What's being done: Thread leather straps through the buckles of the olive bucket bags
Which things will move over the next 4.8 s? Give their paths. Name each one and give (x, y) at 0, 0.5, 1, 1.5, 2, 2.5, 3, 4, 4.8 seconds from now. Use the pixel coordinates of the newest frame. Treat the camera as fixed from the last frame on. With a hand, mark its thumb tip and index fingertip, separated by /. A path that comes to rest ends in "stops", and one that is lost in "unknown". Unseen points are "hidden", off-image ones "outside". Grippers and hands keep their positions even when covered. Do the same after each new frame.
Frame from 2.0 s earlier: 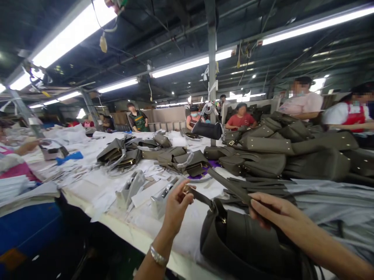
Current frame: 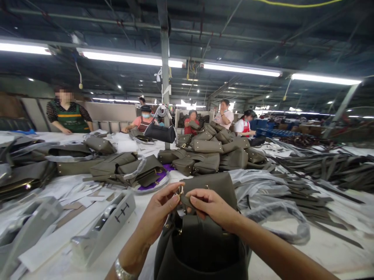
olive bucket bag: (202, 250) (201, 242) (205, 246) (199, 253) (204, 253) (199, 249) (200, 249) (207, 237) (198, 256)
plastic-wrapped olive leather strap: (279, 208) (280, 207) (283, 213) (244, 203) (232, 208) (246, 197) (252, 200) (255, 200) (232, 208)
left hand: (178, 195)/(181, 184) (184, 195)/(185, 182) (201, 207)/(202, 205) (215, 204)/(216, 204) (209, 197)/(210, 195) (212, 201)/(213, 191) (209, 194)/(211, 185) (211, 200)/(211, 187) (192, 208)/(192, 199)
right hand: (189, 198)/(184, 203) (189, 192)/(186, 182) (189, 200)/(186, 184) (281, 129)/(268, 135) (215, 187)/(211, 186) (223, 184)/(220, 183) (224, 183)/(219, 182) (218, 179)/(215, 178) (254, 142)/(248, 143)

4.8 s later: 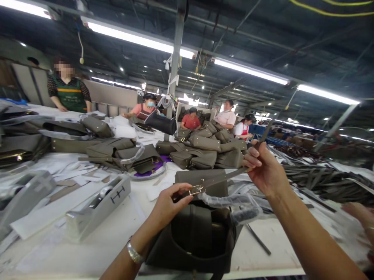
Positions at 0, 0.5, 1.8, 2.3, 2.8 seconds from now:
olive bucket bag: (193, 240) (197, 239) hidden hidden (200, 225)
plastic-wrapped olive leather strap: (231, 201) (224, 203) (213, 207) (204, 203) (195, 195)
right hand: (263, 142)/(255, 142) (215, 181)/(227, 196) (206, 194)/(207, 197) (193, 209)/(196, 194) (197, 205)/(196, 193)

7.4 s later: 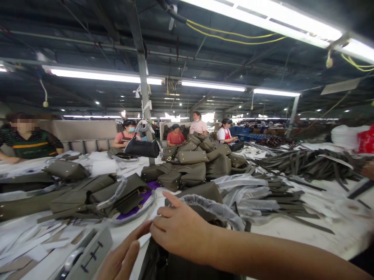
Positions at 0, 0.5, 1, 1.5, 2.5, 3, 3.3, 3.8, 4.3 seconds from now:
olive bucket bag: (187, 266) outside outside outside outside outside outside outside outside
plastic-wrapped olive leather strap: (213, 207) (214, 208) (205, 188) (235, 207) (242, 200) (246, 207) (247, 204) (241, 200) (227, 198)
left hand: (148, 233)/(151, 220) (164, 224)/(165, 244) (164, 228)/(167, 240) (193, 247)/(194, 256) (202, 245)/(204, 259) (205, 248)/(207, 262) (207, 244)/(207, 244) (193, 235)/(195, 234) (169, 248)/(178, 244)
right hand: (161, 231)/(162, 231) (206, 211)/(196, 216) (177, 185)/(165, 188) (199, 215)/(186, 221) (219, 194)/(209, 192) (222, 207)/(203, 212) (220, 217)/(198, 217) outside/(168, 278) (172, 269)/(169, 278)

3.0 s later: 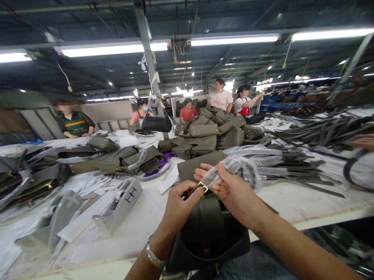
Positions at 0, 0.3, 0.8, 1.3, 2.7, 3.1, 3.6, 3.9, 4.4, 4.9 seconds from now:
olive bucket bag: (209, 233) (211, 236) (207, 235) (201, 231) (182, 196) (197, 210) (199, 209) (202, 210) stops
plastic-wrapped olive leather strap: (240, 163) (241, 160) (237, 159) (225, 158) (173, 150) (175, 151) (180, 155) stops
left hand: (202, 189)/(203, 198) (204, 186)/(204, 188) (194, 182)/(196, 182) (175, 188)/(182, 187) (208, 191)/(203, 190) (210, 183)/(208, 181) (214, 203)/(210, 191) (210, 206)/(208, 200) (211, 201)/(206, 192) (212, 204)/(206, 195)
right hand: (217, 163)/(202, 167) (214, 169)/(198, 170) (181, 215)/(176, 204) (179, 200)/(177, 205) (196, 156)/(189, 147) (227, 208)/(224, 205) (219, 216)/(218, 216) (219, 225)/(216, 219) (219, 213)/(218, 213) (218, 210)/(218, 214)

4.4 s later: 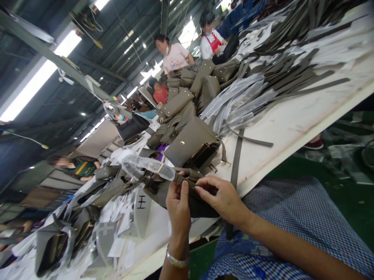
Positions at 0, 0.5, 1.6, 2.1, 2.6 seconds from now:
right hand: (198, 189)/(197, 188) (197, 186)/(199, 188) (228, 145)/(217, 145) (236, 144)/(230, 145) (242, 144)/(234, 140)

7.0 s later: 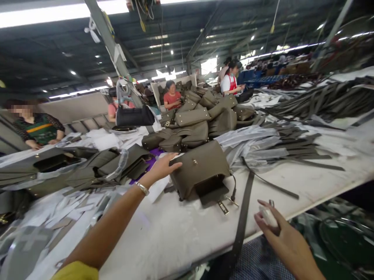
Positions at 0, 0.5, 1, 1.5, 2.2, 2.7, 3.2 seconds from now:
olive bucket bag: (202, 171) (207, 171) (205, 169) (177, 163) (195, 210) (192, 214) (195, 211)
left hand: (182, 163)/(179, 153) (210, 182)/(214, 166) (230, 165)/(228, 172) (159, 130)/(160, 129) (152, 220)/(154, 195) (161, 205)/(169, 199) (133, 206)/(147, 220)

